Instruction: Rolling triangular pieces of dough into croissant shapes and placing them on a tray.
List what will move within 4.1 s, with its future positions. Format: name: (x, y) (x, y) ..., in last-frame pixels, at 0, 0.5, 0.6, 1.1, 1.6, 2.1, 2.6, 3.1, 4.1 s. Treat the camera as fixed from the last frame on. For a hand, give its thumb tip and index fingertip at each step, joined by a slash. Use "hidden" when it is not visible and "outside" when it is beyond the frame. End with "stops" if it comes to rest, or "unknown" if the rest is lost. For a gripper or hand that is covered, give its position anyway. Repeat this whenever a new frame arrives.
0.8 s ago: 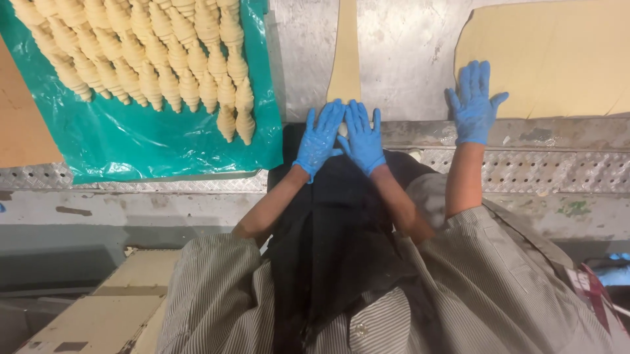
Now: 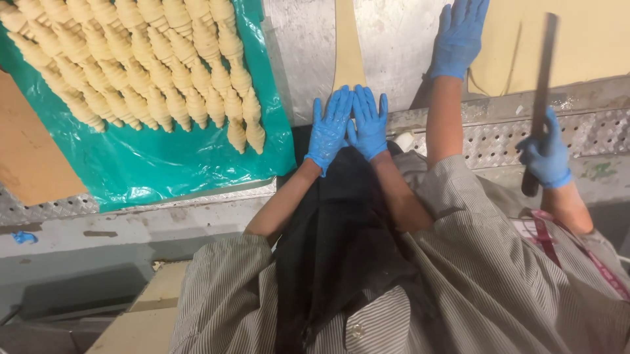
triangular dough piece: (348, 61) (350, 63) (351, 61) (356, 52) (358, 52) (358, 52) (357, 48) (358, 40) (366, 48)
left hand: (348, 125)/(350, 93) (345, 116)/(350, 87) (345, 112)/(351, 84) (349, 99)/(356, 67) (351, 86)/(355, 73) (355, 87)/(359, 69) (353, 85)/(357, 67) (358, 81)/(369, 52) (345, 65)/(355, 32)
right hand: (347, 119)/(355, 91) (350, 111)/(354, 85) (353, 107)/(357, 82) (362, 90)/(365, 71) (367, 86)/(368, 75) (364, 85)/(364, 77) (367, 84)/(366, 72) (370, 79)/(368, 64) (362, 60)/(366, 41)

